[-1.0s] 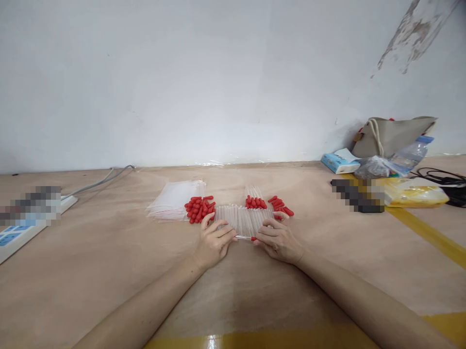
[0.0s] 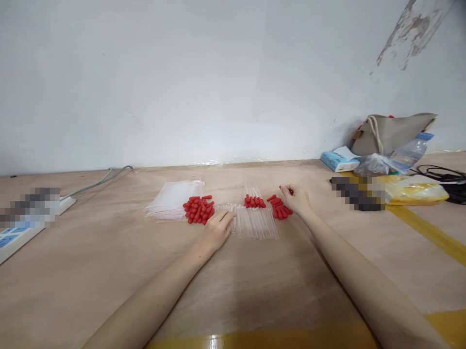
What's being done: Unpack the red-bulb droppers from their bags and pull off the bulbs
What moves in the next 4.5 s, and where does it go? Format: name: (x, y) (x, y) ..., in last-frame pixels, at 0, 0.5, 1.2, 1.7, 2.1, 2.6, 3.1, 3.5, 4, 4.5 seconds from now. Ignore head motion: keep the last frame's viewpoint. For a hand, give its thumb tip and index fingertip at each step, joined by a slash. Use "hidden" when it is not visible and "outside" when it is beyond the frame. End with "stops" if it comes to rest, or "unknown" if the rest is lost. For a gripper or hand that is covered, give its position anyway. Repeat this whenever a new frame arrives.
red rubber bulb: (290, 191) (279, 197) hidden hidden hidden hidden hidden hidden hidden hidden
red rubber bulb: hidden hidden hidden (262, 204) (260, 210) (247, 231) (247, 239) (273, 208) (276, 193) (275, 199)
clear dropper tube: hidden hidden hidden (258, 193) (243, 202) (233, 232) (234, 239) (211, 218) (220, 218) hidden
left hand: (231, 219)/(237, 218) (245, 240)/(244, 220) (234, 234)/(237, 221) (227, 235)/(231, 222) (226, 232)/(227, 211) (231, 234)/(236, 229) (230, 239)/(236, 236) (205, 226)/(211, 212) (218, 221)/(224, 217) (229, 233)/(228, 218)
right hand: (282, 187)/(280, 192) (276, 195)/(277, 194) (279, 192)/(278, 194) (262, 201)/(264, 205) (265, 214)/(261, 210) (252, 234)/(247, 225) (251, 238)/(251, 238) (279, 213)/(273, 205) (279, 192)/(278, 191) (274, 193)/(276, 194)

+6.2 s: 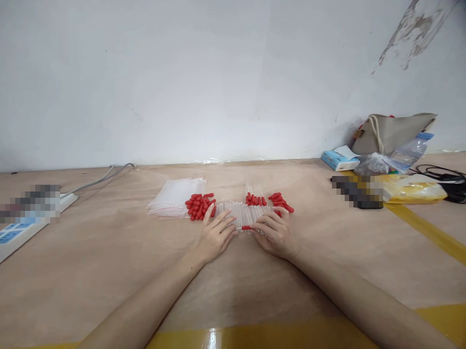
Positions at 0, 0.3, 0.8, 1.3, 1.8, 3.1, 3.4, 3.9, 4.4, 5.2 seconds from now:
red rubber bulb: (246, 228) (246, 230) (248, 236) (277, 190) (284, 186) hidden hidden hidden hidden hidden
clear dropper tube: (234, 229) (235, 231) (236, 235) (218, 206) (223, 215) hidden hidden hidden hidden hidden
red rubber bulb: hidden hidden hidden hidden hidden (254, 199) (258, 196) (250, 228) (249, 233) (279, 196)
clear dropper tube: hidden hidden hidden hidden hidden (252, 189) (247, 188) (235, 229) (236, 233) (229, 208)
left hand: (234, 231)/(239, 228) (235, 232)/(239, 230) (233, 234)/(239, 233) (213, 214)/(219, 200) (224, 219)/(227, 215) (234, 236)/(232, 216) (233, 233)/(231, 211) (233, 231)/(238, 229) (233, 233)/(237, 232) (222, 220)/(230, 207)
right hand: (255, 228)/(252, 227) (248, 232)/(245, 227) (251, 236)/(253, 236) (280, 195)/(276, 188) (285, 184)/(284, 185) (249, 196)/(257, 203) (259, 194)/(262, 199) (256, 229)/(252, 227) (251, 233)/(248, 231) (283, 201)/(278, 192)

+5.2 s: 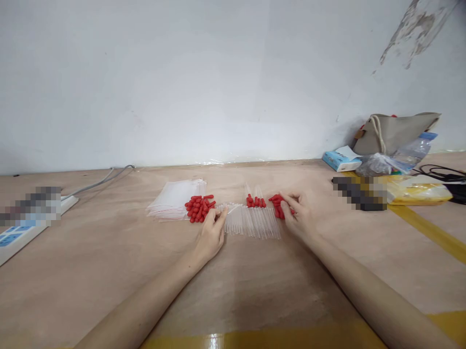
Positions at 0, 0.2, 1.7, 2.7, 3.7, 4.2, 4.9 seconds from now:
clear dropper tube: (229, 210) (242, 211) hidden hidden hidden hidden hidden
red rubber bulb: hidden hidden (259, 202) (253, 229) (254, 238) (291, 195) (292, 202)
clear dropper tube: hidden hidden (255, 191) (238, 228) (241, 236) (230, 210) (244, 217)
left hand: (222, 223)/(231, 209) (240, 218)/(246, 216) (221, 227)/(224, 224) (235, 228)/(242, 223) (236, 235)/(240, 234) (227, 218)/(235, 208) (252, 225)/(251, 222)
right hand: (284, 203)/(279, 193) (293, 197)/(293, 193) (256, 202)/(264, 206) (262, 232)/(257, 230) (262, 237)/(256, 237) (294, 199)/(292, 193) (294, 202)/(297, 202)

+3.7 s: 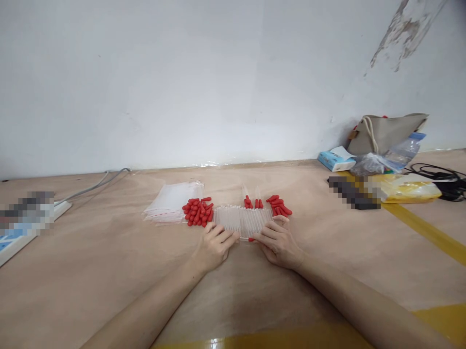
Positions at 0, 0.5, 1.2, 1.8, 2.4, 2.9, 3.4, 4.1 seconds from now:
red rubber bulb: (252, 239) (289, 196) (289, 203) (287, 202) hidden hidden hidden hidden
clear dropper tube: (239, 238) (228, 212) (242, 219) hidden hidden hidden hidden hidden
red rubber bulb: (261, 204) (261, 204) (261, 204) (261, 204) (261, 204) (259, 203) (251, 232) (249, 244)
clear dropper tube: hidden hidden hidden hidden hidden (257, 192) (237, 232) (239, 243)
left hand: (234, 238)/(238, 236) (225, 221)/(233, 211) (250, 227)/(249, 224) (233, 237)/(236, 232) (232, 234)/(235, 230) (232, 235)/(236, 233) (233, 234)/(239, 226) (237, 241)/(239, 242)
right hand: (260, 239)/(255, 239) (291, 200)/(289, 194) (291, 202)/(294, 203) (289, 200)/(287, 204) (277, 192)/(277, 195) (261, 199)/(265, 204) (257, 233)/(258, 236) (252, 243)/(254, 244)

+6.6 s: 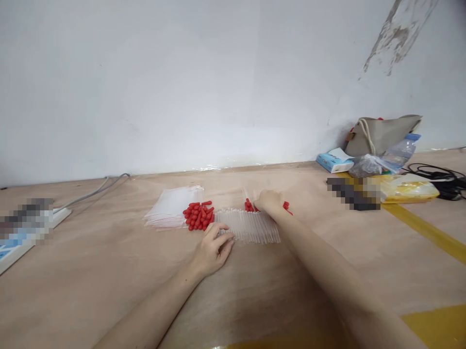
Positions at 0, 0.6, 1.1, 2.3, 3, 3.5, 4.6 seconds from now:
red rubber bulb: (256, 207) (263, 232) (252, 246) (292, 190) (287, 202) hidden hidden
clear dropper tube: (254, 196) (245, 229) (241, 247) (238, 219) hidden hidden hidden
clear dropper with red bulb: hidden (248, 202) (248, 202) (248, 202) (248, 202) (249, 201) (244, 239)
left hand: (231, 241)/(236, 237) (233, 243)/(231, 231) (238, 247)/(240, 246) (233, 230)/(243, 219) (281, 240)/(273, 229) (224, 239)/(229, 231) (234, 245)/(240, 236)
right hand: (252, 203)/(260, 205) (262, 232)/(262, 234) (255, 246)/(254, 245) (290, 194)/(291, 190) (284, 196)/(283, 199) (253, 199)/(258, 204) (255, 239)/(250, 235)

